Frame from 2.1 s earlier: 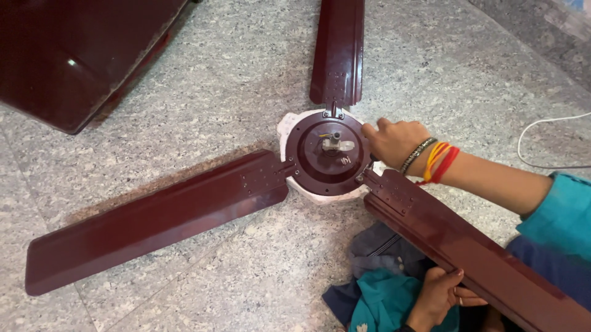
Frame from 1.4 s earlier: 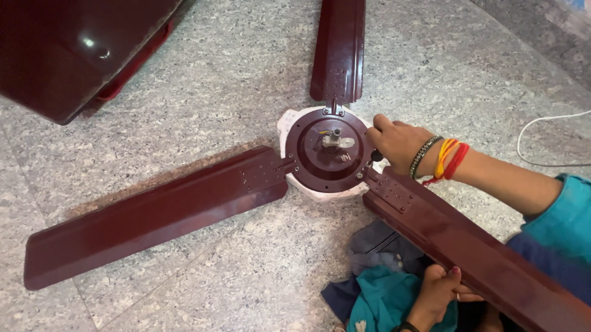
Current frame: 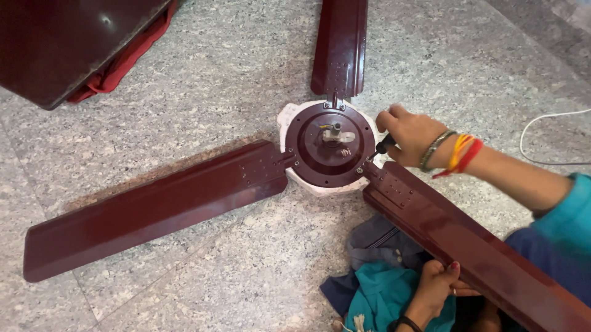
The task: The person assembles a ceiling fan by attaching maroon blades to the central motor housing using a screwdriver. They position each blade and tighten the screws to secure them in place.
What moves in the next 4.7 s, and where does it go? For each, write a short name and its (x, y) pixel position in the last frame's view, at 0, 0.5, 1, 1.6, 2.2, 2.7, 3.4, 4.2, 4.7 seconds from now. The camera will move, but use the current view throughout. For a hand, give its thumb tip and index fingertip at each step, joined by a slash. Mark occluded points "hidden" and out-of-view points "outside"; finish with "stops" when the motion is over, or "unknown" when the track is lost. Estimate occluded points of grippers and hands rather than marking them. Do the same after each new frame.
black-handled screwdriver: (383, 146) (384, 145) (386, 144) (382, 145) (383, 146) (384, 154) (378, 157) (374, 158) (372, 159)
right hand: (390, 149)/(386, 130) (384, 145)/(384, 123) (385, 150)/(383, 131) (383, 146)/(389, 124) (392, 148)/(385, 141) (384, 163)/(378, 155) (382, 163)/(376, 156) (352, 153)/(349, 143) (366, 147)/(380, 132)

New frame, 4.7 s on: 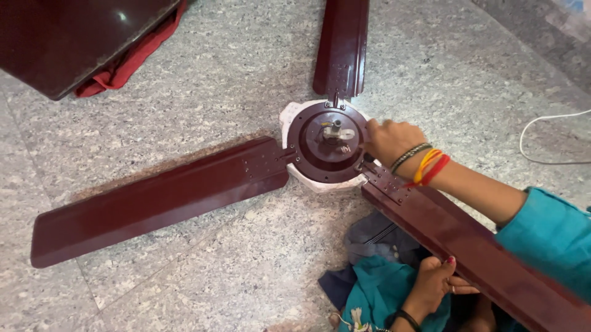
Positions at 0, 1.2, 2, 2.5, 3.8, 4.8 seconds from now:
black-handled screwdriver: (368, 157) (463, 162) (436, 188) (434, 190) (406, 157) (401, 159)
maroon fan blade: (472, 247) (471, 249) (461, 248) (456, 250) (453, 246) (456, 245)
left hand: (452, 257)/(468, 261) (449, 256)/(463, 258) (459, 265)/(466, 259) (464, 279)/(460, 262) (491, 277)/(497, 274) (490, 277)/(495, 282)
right hand: (363, 146)/(377, 131) (452, 173)/(455, 163) (427, 204)/(430, 184) (424, 201)/(429, 186) (405, 163)/(405, 150) (400, 165)/(400, 152)

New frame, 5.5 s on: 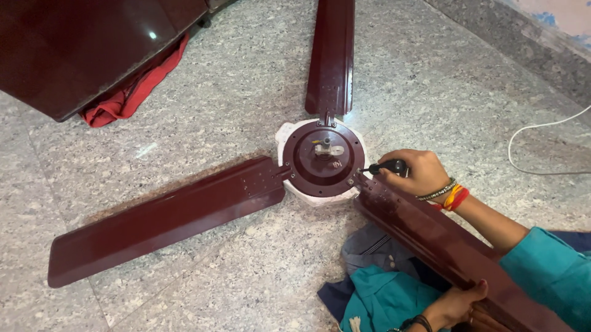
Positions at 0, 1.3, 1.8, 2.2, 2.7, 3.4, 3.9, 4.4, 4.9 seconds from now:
black-handled screwdriver: (383, 168) hidden (357, 167) (359, 162) (362, 157) (365, 162) (360, 166) stops
maroon fan blade: (451, 252) (459, 254) (462, 252) (458, 254) (459, 251) (465, 258) stops
left hand: (485, 282)/(482, 297) (483, 282)/(488, 297) (477, 281)/(487, 295) (477, 278)/(490, 284) (479, 280)/(488, 287) (477, 281)/(490, 297) stops
right hand: (383, 171)/(383, 160) (348, 159)/(350, 155) (364, 159)/(363, 153) (369, 168)/(367, 166) (375, 154)/(356, 135) (371, 166)/(366, 146) (367, 153)/(369, 146) (372, 171)/(365, 147) (368, 163)/(373, 158)

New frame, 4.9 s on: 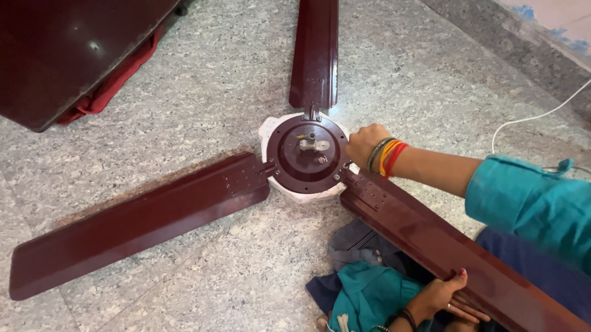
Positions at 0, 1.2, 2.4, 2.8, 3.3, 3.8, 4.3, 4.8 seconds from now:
right hand: (356, 158)/(361, 153) (365, 163)/(356, 148) (358, 158)/(360, 154) (363, 165)/(357, 145) (359, 161)/(357, 157) (360, 151)/(358, 145) (363, 159)/(360, 153) (354, 165)/(349, 160)

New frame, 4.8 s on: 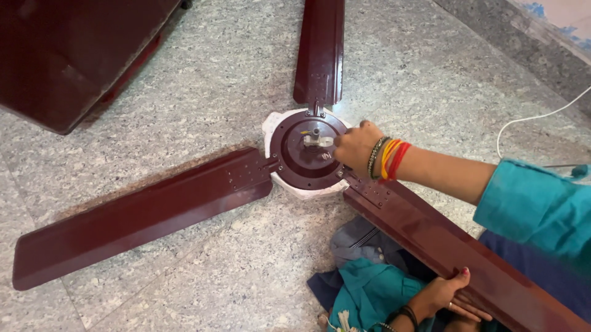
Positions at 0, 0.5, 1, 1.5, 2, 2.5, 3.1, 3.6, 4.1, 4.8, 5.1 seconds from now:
right hand: (357, 163)/(352, 158) (350, 165)/(350, 160) (351, 166)/(350, 161) (352, 168)/(353, 162) (356, 175)/(343, 151) (347, 166)/(351, 164) (357, 166)/(350, 155) (350, 168)/(357, 169) (361, 166)/(363, 163) (361, 147)/(374, 150) (357, 148)/(371, 151)

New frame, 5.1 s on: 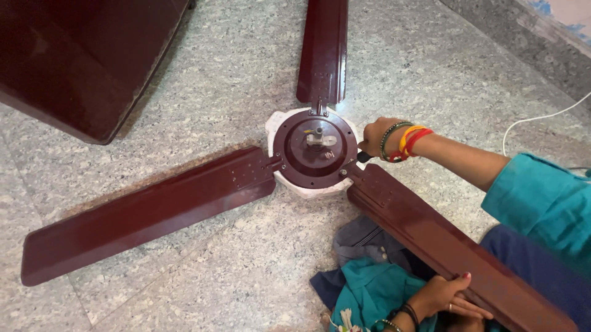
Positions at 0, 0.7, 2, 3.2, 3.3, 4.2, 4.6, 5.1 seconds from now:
black-handled screwdriver: (363, 157) (374, 151) (394, 174) (370, 155) (365, 154) (363, 149) (363, 147) (356, 147)
maroon fan blade: (457, 251) (458, 251) (442, 249) (452, 252) (453, 252) (441, 255) (437, 253) (436, 252)
left hand: (466, 276)/(472, 292) (474, 272)/(482, 286) (423, 253)/(436, 259) (424, 246)/(438, 256) (422, 247)/(435, 256) (437, 272)/(433, 249) (444, 298)/(432, 250) (444, 297)/(431, 249)
right hand: (360, 146)/(374, 149) (370, 165)/(381, 153) (392, 191)/(400, 180) (376, 158)/(374, 150) (363, 154)/(367, 144) (368, 153)/(359, 134) (366, 155)/(363, 134) (354, 155)/(356, 133)

